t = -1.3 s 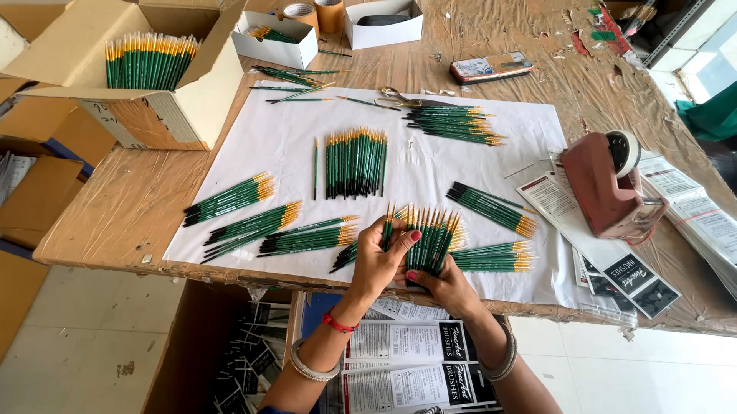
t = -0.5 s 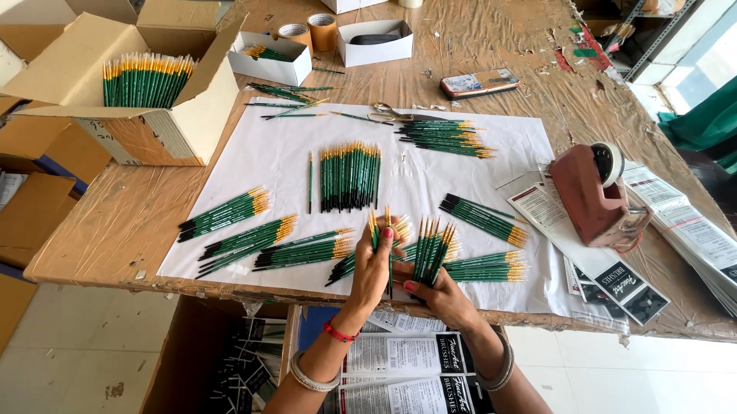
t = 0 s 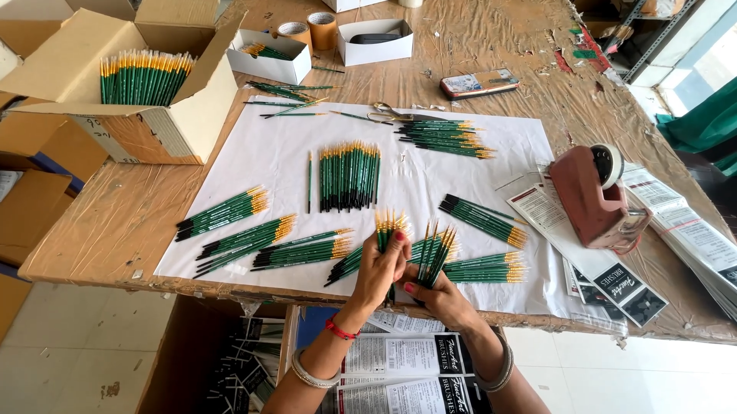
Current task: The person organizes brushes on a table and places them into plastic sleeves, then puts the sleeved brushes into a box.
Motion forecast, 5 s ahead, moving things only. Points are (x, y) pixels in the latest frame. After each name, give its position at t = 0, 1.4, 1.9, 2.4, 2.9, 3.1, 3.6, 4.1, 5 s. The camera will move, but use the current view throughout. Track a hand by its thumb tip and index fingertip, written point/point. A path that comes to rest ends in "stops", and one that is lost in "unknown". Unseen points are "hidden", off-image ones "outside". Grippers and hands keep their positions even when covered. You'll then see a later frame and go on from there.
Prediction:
bunch of green paintbrushes: (432, 260) (396, 186) (449, 198) (463, 270) (437, 271) (424, 274) (426, 274) (421, 265) (420, 278)
small bundle of green paintbrushes: (389, 244) (378, 283) (355, 279) (191, 201) (199, 198) (186, 207) stops
left hand: (400, 238)/(408, 255) (399, 272)/(387, 293) (374, 282)/(363, 297) (207, 208)/(189, 203) (209, 207)/(198, 192) (235, 193)/(232, 174) (436, 308)/(440, 284) (437, 293)/(436, 287) (368, 208)/(371, 203)
right hand: (406, 287)/(394, 273) (383, 170)/(395, 171) (431, 202)/(420, 183) (439, 284)/(429, 280) (419, 295)/(408, 288) (406, 300)/(395, 293) (408, 303)/(404, 290) (405, 301)/(404, 291) (405, 305)/(395, 297)

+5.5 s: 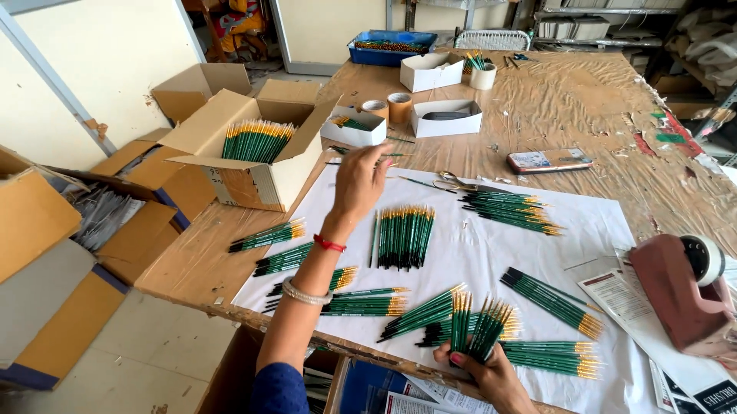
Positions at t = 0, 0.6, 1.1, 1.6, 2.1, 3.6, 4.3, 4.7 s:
bunch of green paintbrushes: (477, 330) (475, 322) (475, 325) (473, 323) (473, 322) (468, 342) (468, 328) (464, 322)
left hand: (387, 163)/(392, 150) (474, 307)/(483, 300) (478, 317)/(482, 311) (487, 347)/(491, 341) (483, 345)/(495, 337) (390, 186)/(404, 182) (438, 313)/(450, 313) (453, 314)/(448, 304)
right hand: (454, 353)/(446, 347) (451, 352)/(445, 344) (452, 354)/(446, 349) (453, 358)/(458, 337) (457, 357)/(452, 350) (450, 368)/(440, 358) (446, 357)/(438, 349) (444, 352)/(437, 345)

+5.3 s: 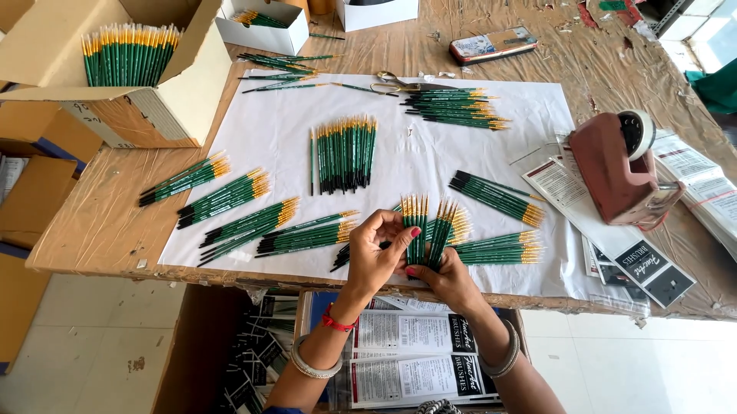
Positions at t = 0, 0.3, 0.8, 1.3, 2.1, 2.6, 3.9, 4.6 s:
bunch of green paintbrushes: (427, 236) (428, 234) (433, 237) (430, 232) (402, 223) (393, 252) (700, 241) outside
left hand: (417, 231)/(406, 226) (412, 232)/(410, 229) (395, 213)/(399, 216) (420, 216)/(420, 212) (416, 214)/(419, 220) (412, 245)/(403, 272) unknown
right hand: (409, 270)/(404, 267) (411, 268)/(404, 264) (414, 266)/(402, 252) (415, 265)/(405, 255) (417, 272)/(403, 247) (445, 268)/(444, 250) (676, 221)/(651, 251) outside

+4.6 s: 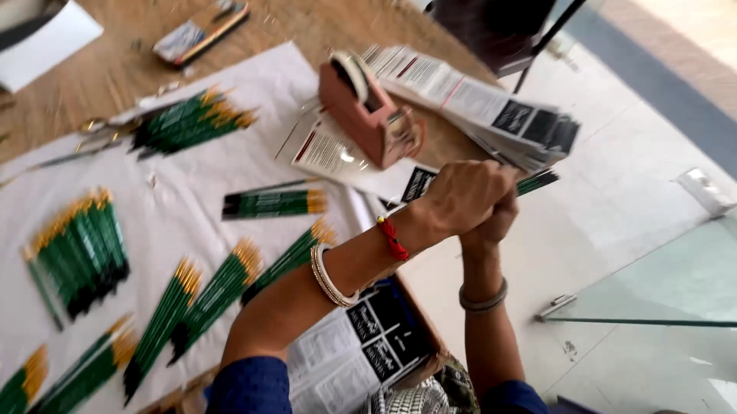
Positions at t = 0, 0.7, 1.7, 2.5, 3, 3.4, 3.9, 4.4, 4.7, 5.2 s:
bunch of green paintbrushes: (512, 190) (486, 211) (596, 387) (592, 206) (611, 198) (613, 171) (534, 155) (522, 184) (513, 203) (498, 240)
bunch of printed plastic sleeves: hidden hidden hidden (492, 106) (484, 107) (472, 97) (485, 101) (477, 100) (476, 92) (722, 75)
left hand: (499, 188)/(500, 182) (281, 363)/(281, 359) outside/(348, 377) (551, 162)/(565, 148) (529, 130)/(551, 117) (524, 121)/(525, 119) (525, 92)/(518, 88) (517, 114)/(557, 92) (519, 110)/(534, 103) (611, 50)/outside
right hand: (512, 178)/(498, 181) (503, 193)/(511, 218) (618, 359)/(599, 397) (589, 183)/(573, 162) (608, 171)/(585, 155) (601, 146)/(572, 143) (544, 161)/(529, 131) (522, 157)/(520, 128) (522, 151)/(519, 130) (490, 232)/(475, 214)

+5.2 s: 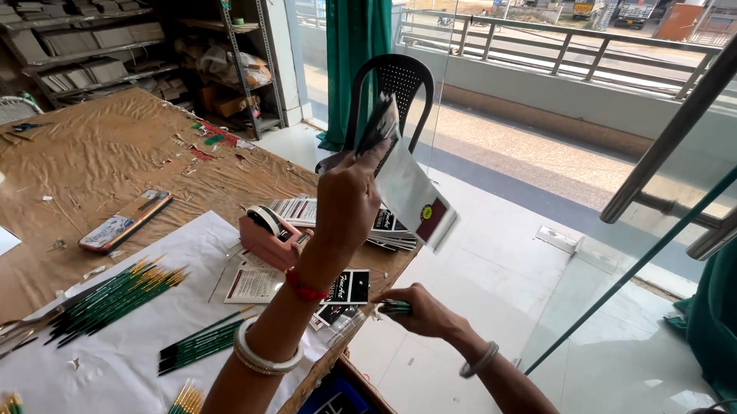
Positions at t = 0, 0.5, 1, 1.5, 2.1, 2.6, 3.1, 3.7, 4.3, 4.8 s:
bunch of green paintbrushes: (400, 308) (396, 356) outside outside outside hidden hidden hidden hidden hidden
bunch of printed plastic sleeves: (405, 184) (347, 405) outside outside outside outside outside outside outside outside
left hand: (382, 179)/(394, 148) outside outside outside outside outside outside outside outside outside
right hand: (392, 304)/(377, 294) (361, 382)/(356, 378) outside outside outside outside outside outside outside outside

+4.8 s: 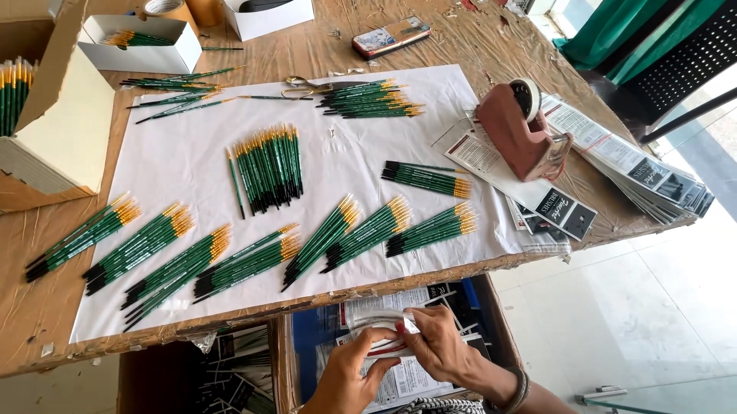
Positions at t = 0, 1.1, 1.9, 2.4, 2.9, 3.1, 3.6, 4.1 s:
small bundle of green paintbrushes: (432, 230) (425, 234) (497, 228) (431, 252) hidden hidden hidden hidden
bunch of printed plastic sleeves: (383, 334) (366, 316) (386, 294) (388, 290) (414, 303) (422, 298) (433, 318) (388, 333)
left hand: (398, 365)/(391, 335) (385, 350)/(382, 340) (399, 334)/(393, 308) (395, 316)/(398, 300) (417, 334)/(412, 329) (423, 337)/(417, 332) (432, 354)/(417, 341) (364, 370)/(394, 342)
right hand: (400, 329)/(406, 334) (430, 249)/(429, 216) (492, 221)/(484, 244) (403, 258)/(411, 272) (453, 335)/(440, 307) (468, 350)/(459, 304) (442, 359)/(435, 339) (463, 336)/(463, 330)

